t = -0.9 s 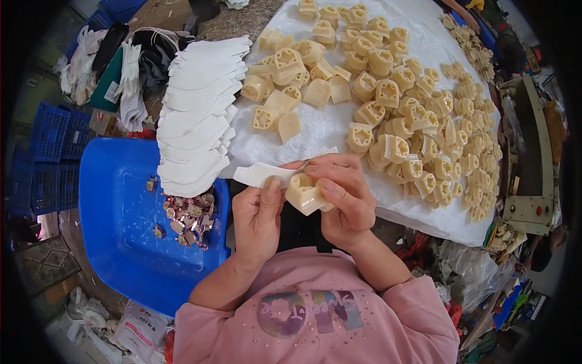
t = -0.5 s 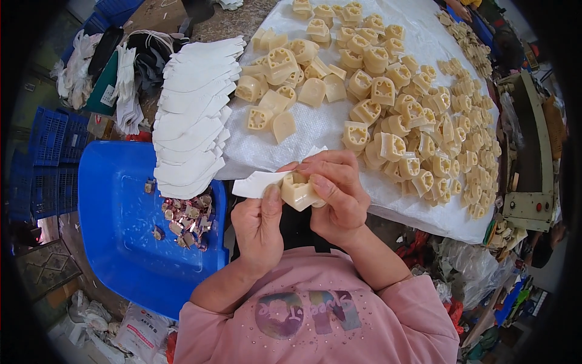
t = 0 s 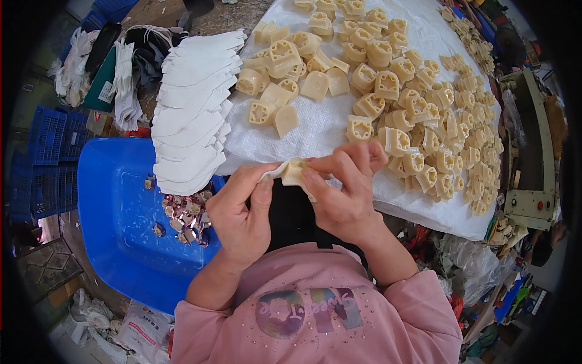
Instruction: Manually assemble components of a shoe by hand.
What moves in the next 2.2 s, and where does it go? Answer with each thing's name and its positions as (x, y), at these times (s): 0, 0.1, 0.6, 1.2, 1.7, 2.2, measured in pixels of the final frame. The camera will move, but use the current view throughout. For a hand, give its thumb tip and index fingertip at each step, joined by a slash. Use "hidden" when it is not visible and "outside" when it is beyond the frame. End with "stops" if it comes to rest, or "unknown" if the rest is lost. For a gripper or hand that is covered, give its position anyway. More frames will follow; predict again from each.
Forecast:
beige plastic shoe heel: (294, 174) (292, 172) (297, 175) (295, 185) (274, 166) (307, 193)
white heel cover piece: (276, 172) (278, 172) (289, 178) (292, 175) (287, 151) (315, 182)
left hand: (265, 177)/(270, 165) (272, 178)/(276, 167) (282, 184)/(284, 170) (303, 179)/(290, 182) (275, 181)/(272, 177) (298, 202)/(298, 200)
right hand: (311, 185)/(308, 179) (313, 188)/(307, 182) (310, 182)/(303, 174) (311, 195)/(300, 189) (304, 190)/(305, 179) (341, 182)/(326, 176)

